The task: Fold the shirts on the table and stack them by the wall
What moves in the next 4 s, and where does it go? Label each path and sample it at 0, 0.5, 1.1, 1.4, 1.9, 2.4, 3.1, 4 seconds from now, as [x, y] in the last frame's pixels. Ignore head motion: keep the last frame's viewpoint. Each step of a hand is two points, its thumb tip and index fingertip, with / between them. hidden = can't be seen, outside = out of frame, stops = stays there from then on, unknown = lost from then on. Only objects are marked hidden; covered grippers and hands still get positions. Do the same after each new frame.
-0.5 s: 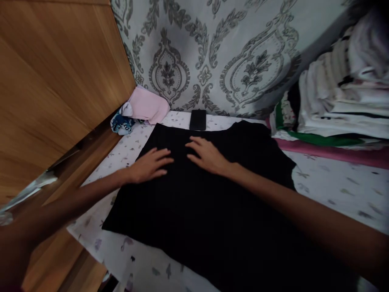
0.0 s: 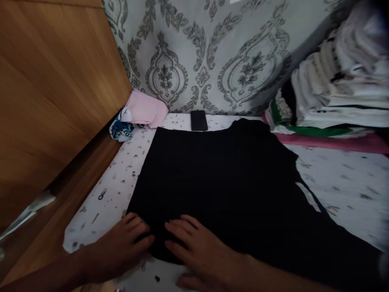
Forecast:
black t-shirt: [216, 195] [225, 216] [214, 202] [216, 193] [216, 193] [226, 208] [216, 203] [212, 210]
left hand: [139, 250]/[155, 244] [155, 229]/[164, 234] [166, 155]/[166, 148] [252, 124]/[252, 121] [256, 115]/[255, 115] [226, 163]/[229, 164] unknown
right hand: [176, 281]/[162, 244] outside [232, 188]/[223, 173] [258, 153]/[254, 144] [259, 152]/[260, 142] [275, 161]/[269, 152] [297, 170]/[285, 161] [296, 150]/[297, 155]

